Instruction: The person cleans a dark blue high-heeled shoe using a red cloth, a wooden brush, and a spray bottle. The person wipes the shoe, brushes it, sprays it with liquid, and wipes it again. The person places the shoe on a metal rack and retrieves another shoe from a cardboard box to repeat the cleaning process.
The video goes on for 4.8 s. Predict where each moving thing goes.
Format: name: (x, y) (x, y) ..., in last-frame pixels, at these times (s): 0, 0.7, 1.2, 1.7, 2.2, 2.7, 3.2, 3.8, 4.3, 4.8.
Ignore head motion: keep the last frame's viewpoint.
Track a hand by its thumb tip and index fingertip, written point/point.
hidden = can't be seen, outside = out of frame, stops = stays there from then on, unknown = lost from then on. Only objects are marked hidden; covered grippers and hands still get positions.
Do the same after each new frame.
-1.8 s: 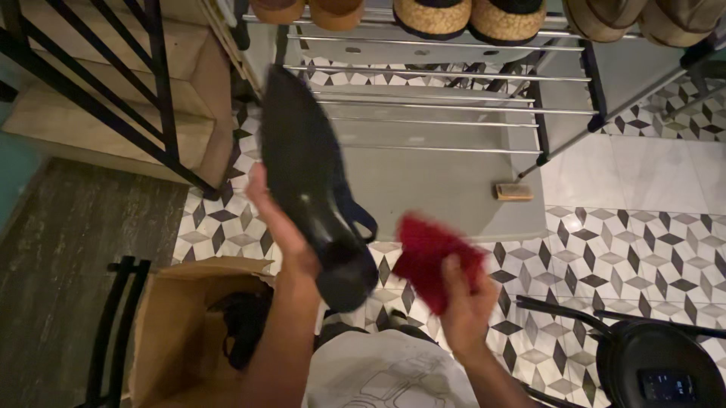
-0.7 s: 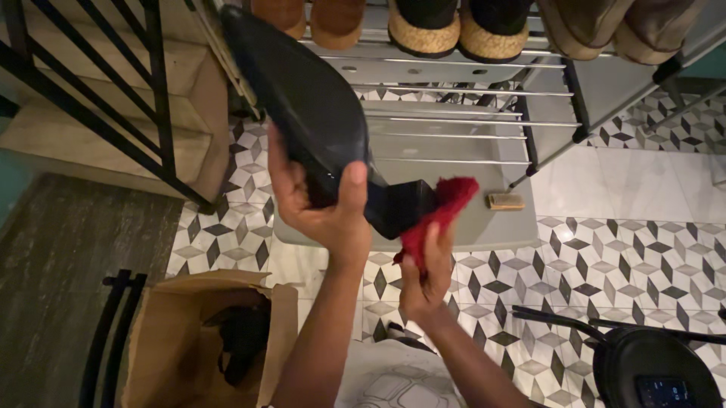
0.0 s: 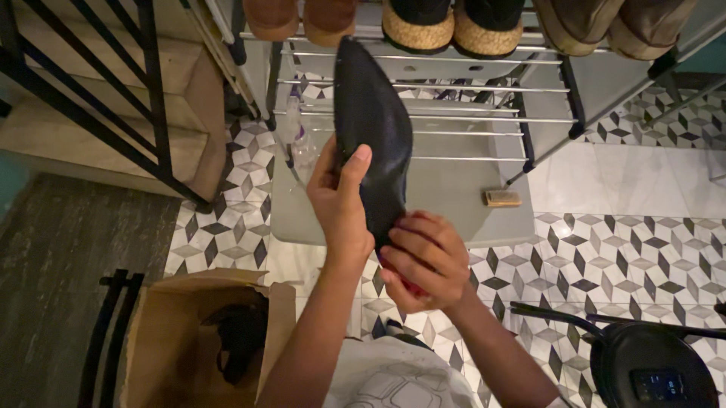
dark blue high-heeled shoe: (377, 147) (350, 164) (363, 163) (384, 199) (362, 208) (374, 221) (398, 231) (393, 243) (395, 247) (420, 212)
red cloth: (399, 272) (412, 266) (456, 256) (423, 315) (421, 297) (420, 268) (470, 216) (472, 220) (414, 206) (387, 236)
left hand: (361, 152)/(353, 128) (315, 161)/(335, 138) (336, 179)/(344, 145) (334, 163)/(373, 149) (316, 182)/(353, 165) (326, 210)/(370, 191) (378, 227)/(381, 209) (361, 237)/(395, 225) (350, 239)/(399, 247) (327, 228)/(396, 217)
right hand: (382, 265)/(385, 248) (388, 287)/(390, 274) (473, 270)/(455, 216) (406, 330)/(405, 299) (435, 312)/(417, 287) (411, 278)/(418, 236) (481, 223)/(479, 214) (463, 234)/(466, 214) (414, 240)/(402, 203) (385, 262)/(378, 221)

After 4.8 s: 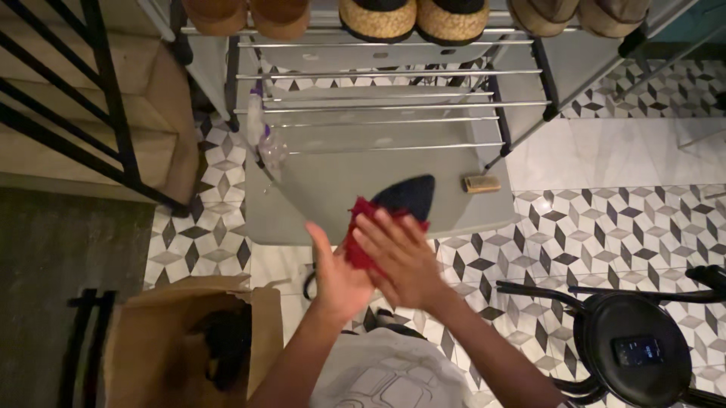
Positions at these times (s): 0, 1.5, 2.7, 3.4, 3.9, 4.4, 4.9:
dark blue high-heeled shoe: (403, 204) (363, 228) (343, 228) (377, 191) (345, 210) (369, 197) (352, 178)
red cloth: (370, 232) (407, 206) (408, 261) (386, 263) (421, 232) (405, 234) (375, 232)
left hand: (308, 228)/(379, 211) (393, 310)/(396, 218) (413, 316)/(376, 279) (404, 285)/(406, 250) (406, 264)/(375, 263) (338, 192)/(343, 211) (324, 189)/(350, 181)
right hand: (370, 258)/(359, 218) (407, 243)/(401, 205) (425, 289)/(387, 245) (414, 293)/(376, 249) (430, 254)/(424, 215) (393, 253)/(416, 205) (374, 256)/(378, 217)

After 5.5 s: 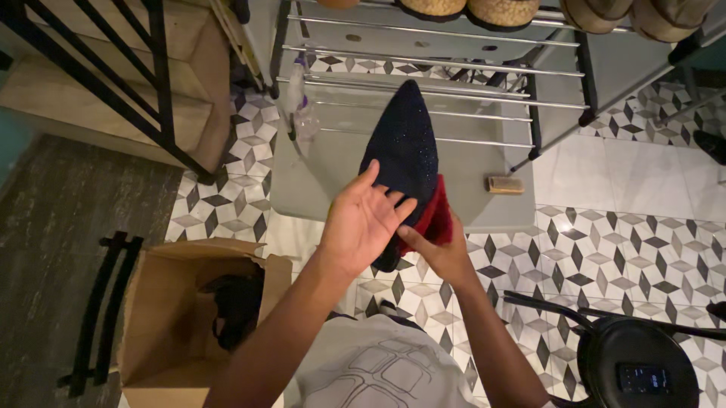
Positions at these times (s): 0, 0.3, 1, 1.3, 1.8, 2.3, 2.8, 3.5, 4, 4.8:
dark blue high-heeled shoe: (404, 176) (414, 186) (368, 203) (367, 193) (341, 178) (340, 185) (334, 169) (354, 171) (348, 175) (364, 179)
red cloth: (436, 218) (445, 222) (447, 209) (469, 213) (451, 215) (364, 241) (367, 252) (367, 227) (360, 230) (359, 221)
left hand: (371, 162)/(390, 165) (362, 213)/(384, 215) (338, 195)/(383, 196) (347, 206)/(348, 175) (304, 178)/(344, 166) (313, 186)/(361, 184) (300, 173)/(350, 168) (324, 188)/(360, 175) (324, 195)/(353, 177) (330, 206)/(360, 189)
right hand: (408, 231)/(418, 198) (420, 221)/(430, 188) (438, 215)/(442, 205) (465, 219)/(478, 195) (447, 223)/(452, 196) (372, 269)/(361, 232) (378, 283)/(358, 240) (377, 258)/(369, 211) (369, 256)/(363, 207) (384, 241)/(370, 216)

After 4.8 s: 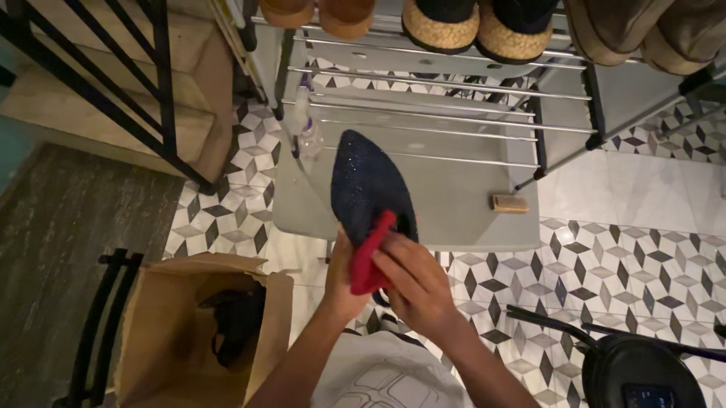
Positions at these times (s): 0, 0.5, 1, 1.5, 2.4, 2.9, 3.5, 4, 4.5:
dark blue high-heeled shoe: (372, 204) (386, 214) (397, 215) (414, 220) (431, 252) (417, 254) (407, 244) (362, 248) (327, 224)
red cloth: (370, 254) (383, 260) (393, 253) (423, 260) (476, 273) hidden hidden (383, 267) (334, 265)
left hand: (338, 232)/(368, 214) (355, 226)/(383, 210) (362, 226)/(400, 213) (381, 233)/(407, 214) (398, 266)/(439, 251) (380, 263)/(415, 239) (404, 277)/(383, 243) (332, 254)/(366, 242) (289, 228)/(327, 218)
right hand: (395, 274)/(382, 251) (399, 259)/(385, 239) (408, 251)/(398, 241) (416, 254)/(403, 212) (441, 333)/(449, 282) (433, 317)/(430, 274) (399, 303)/(402, 256) (340, 311)/(349, 279) (301, 327)/(330, 283)

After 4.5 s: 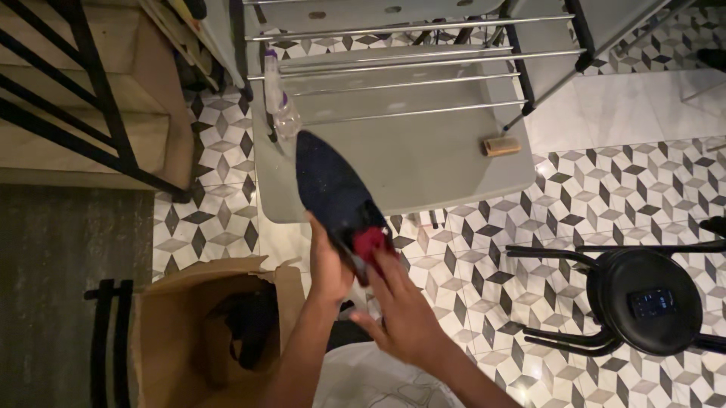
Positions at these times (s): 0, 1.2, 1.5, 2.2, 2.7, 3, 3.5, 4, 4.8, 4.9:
dark blue high-heeled shoe: (344, 204) (375, 223) (375, 234) (350, 239) (351, 233) (341, 242) (416, 263) (467, 243) (419, 258) (414, 265)
red cloth: (369, 243) (409, 286) (412, 272) (421, 295) (403, 293) (409, 276) (453, 291) (470, 314) (488, 213) (486, 188)
left hand: (308, 216)/(342, 198) (340, 218)/(369, 208) (339, 229)/(376, 222) (308, 234)/(333, 214) (315, 232)/(342, 213) (308, 228)/(336, 214) (389, 249)/(424, 245) (450, 221)/(488, 235) (382, 247)/(407, 237) (375, 257)/(400, 246)
right hand: (353, 309)/(369, 261) (412, 311)/(389, 263) (424, 284)/(407, 266) (413, 311)/(418, 292) (408, 312)/(388, 276) (416, 285)/(406, 265) (448, 279)/(432, 284) (483, 276)/(460, 278) (495, 201)/(488, 198) (499, 185)/(492, 175)

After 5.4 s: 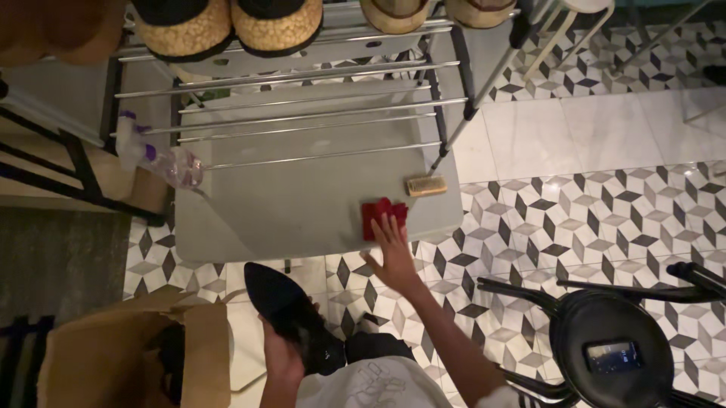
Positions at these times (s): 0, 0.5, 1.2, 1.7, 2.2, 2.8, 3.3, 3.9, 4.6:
dark blue high-heeled shoe: (293, 317) (374, 221) (455, 91) (470, 76) (467, 76) (446, 78) (446, 78) (446, 78) hidden
left hand: (259, 313)/(296, 297) (347, 206)/(376, 202) (422, 77)/(435, 62) (428, 60)/(440, 63) (438, 63)/(445, 70) (393, 227)/(402, 188) (366, 342)/(390, 326) (412, 374)/(415, 336) outside
right hand: (363, 256)/(375, 222) (382, 294)/(405, 251) (440, 138)/(465, 118) (450, 92)/(470, 82) (447, 94)/(493, 71) (427, 188)/(463, 166) (385, 279)/(393, 265) (348, 303)/(342, 289) (304, 317)/(302, 306)

